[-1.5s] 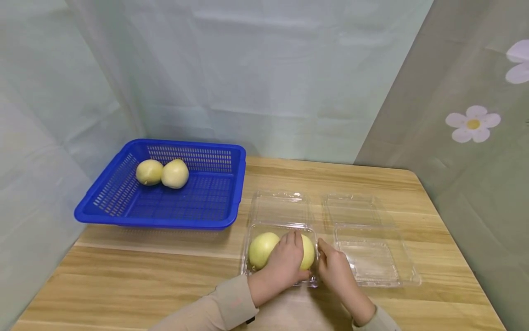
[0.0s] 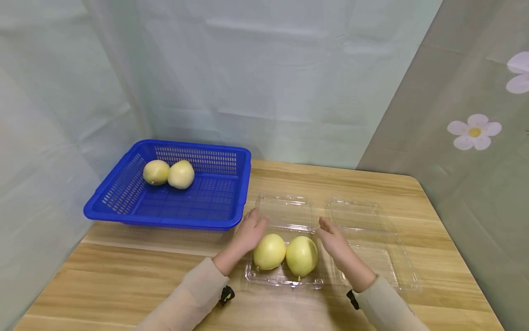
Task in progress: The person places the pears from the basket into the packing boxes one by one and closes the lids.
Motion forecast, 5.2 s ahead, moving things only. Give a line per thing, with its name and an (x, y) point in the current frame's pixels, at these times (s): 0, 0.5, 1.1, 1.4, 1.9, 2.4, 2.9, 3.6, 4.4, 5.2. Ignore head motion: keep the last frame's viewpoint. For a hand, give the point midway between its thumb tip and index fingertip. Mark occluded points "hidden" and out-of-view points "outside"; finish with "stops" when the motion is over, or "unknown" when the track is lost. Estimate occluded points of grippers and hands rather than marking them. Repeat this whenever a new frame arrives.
clear plastic clamshell box: (284, 244) (285, 243) (286, 242) (286, 239) (287, 237) (288, 240) (288, 245) (288, 254) stops
left hand: (251, 211) (251, 210) (248, 205) (248, 202) (245, 199) (245, 198) (241, 204) (241, 227) (242, 251) (242, 270)
right hand: (310, 225) (310, 224) (312, 220) (314, 217) (318, 214) (323, 212) (326, 215) (324, 240) (316, 265) (308, 283)

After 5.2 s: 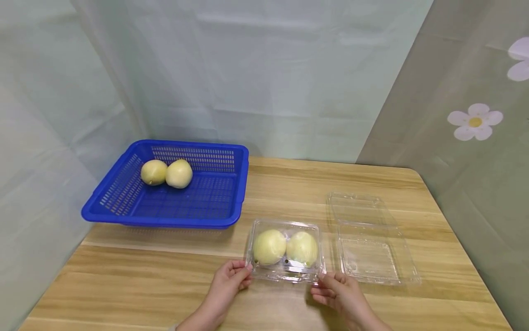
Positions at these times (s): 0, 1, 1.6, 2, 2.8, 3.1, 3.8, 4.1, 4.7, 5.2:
clear plastic clamshell box: (286, 250) (286, 250) (285, 249) (285, 249) (285, 249) (285, 249) (282, 235) (280, 224) (278, 212) (279, 212)
pale yellow pear: (302, 249) (302, 249) (302, 249) (302, 249) (301, 248) (300, 248) (298, 233) (296, 223) (293, 212) (293, 212)
pale yellow pear: (269, 246) (269, 246) (269, 246) (269, 246) (269, 246) (269, 246) (267, 232) (266, 221) (264, 209) (265, 209)
left hand: (241, 268) (245, 273) (244, 273) (244, 273) (240, 261) (242, 262) (241, 248) (243, 238) (242, 224) (239, 242)
right hand: (308, 279) (308, 279) (308, 279) (309, 278) (315, 265) (311, 266) (304, 249) (299, 238) (295, 226) (300, 227)

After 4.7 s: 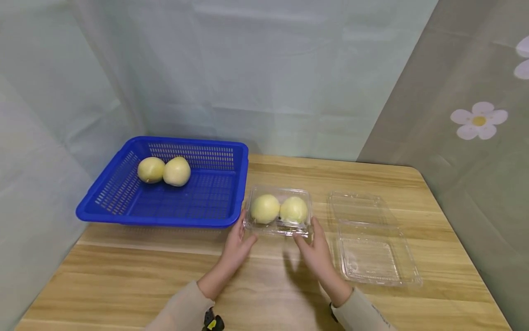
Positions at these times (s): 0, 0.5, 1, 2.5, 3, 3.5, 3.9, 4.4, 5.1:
clear plastic clamshell box: (370, 239) (370, 239) (370, 239) (366, 239) (356, 238) (351, 238) stops
left hand: (241, 223) (239, 242) (285, 252) (332, 280) (322, 279) (316, 282) (311, 280) (284, 276) (248, 239)
right hand: (295, 226) (301, 227) (350, 228) unknown

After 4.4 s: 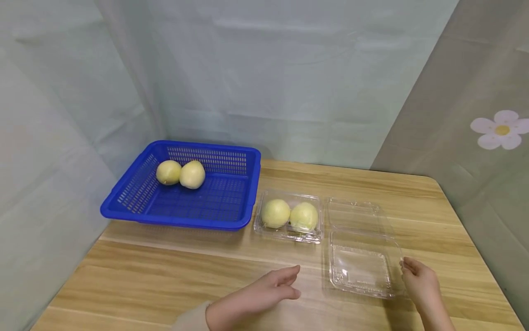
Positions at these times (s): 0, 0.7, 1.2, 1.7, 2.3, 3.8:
left hand: (292, 281) (256, 241) (219, 201) (183, 171) (175, 158) unknown

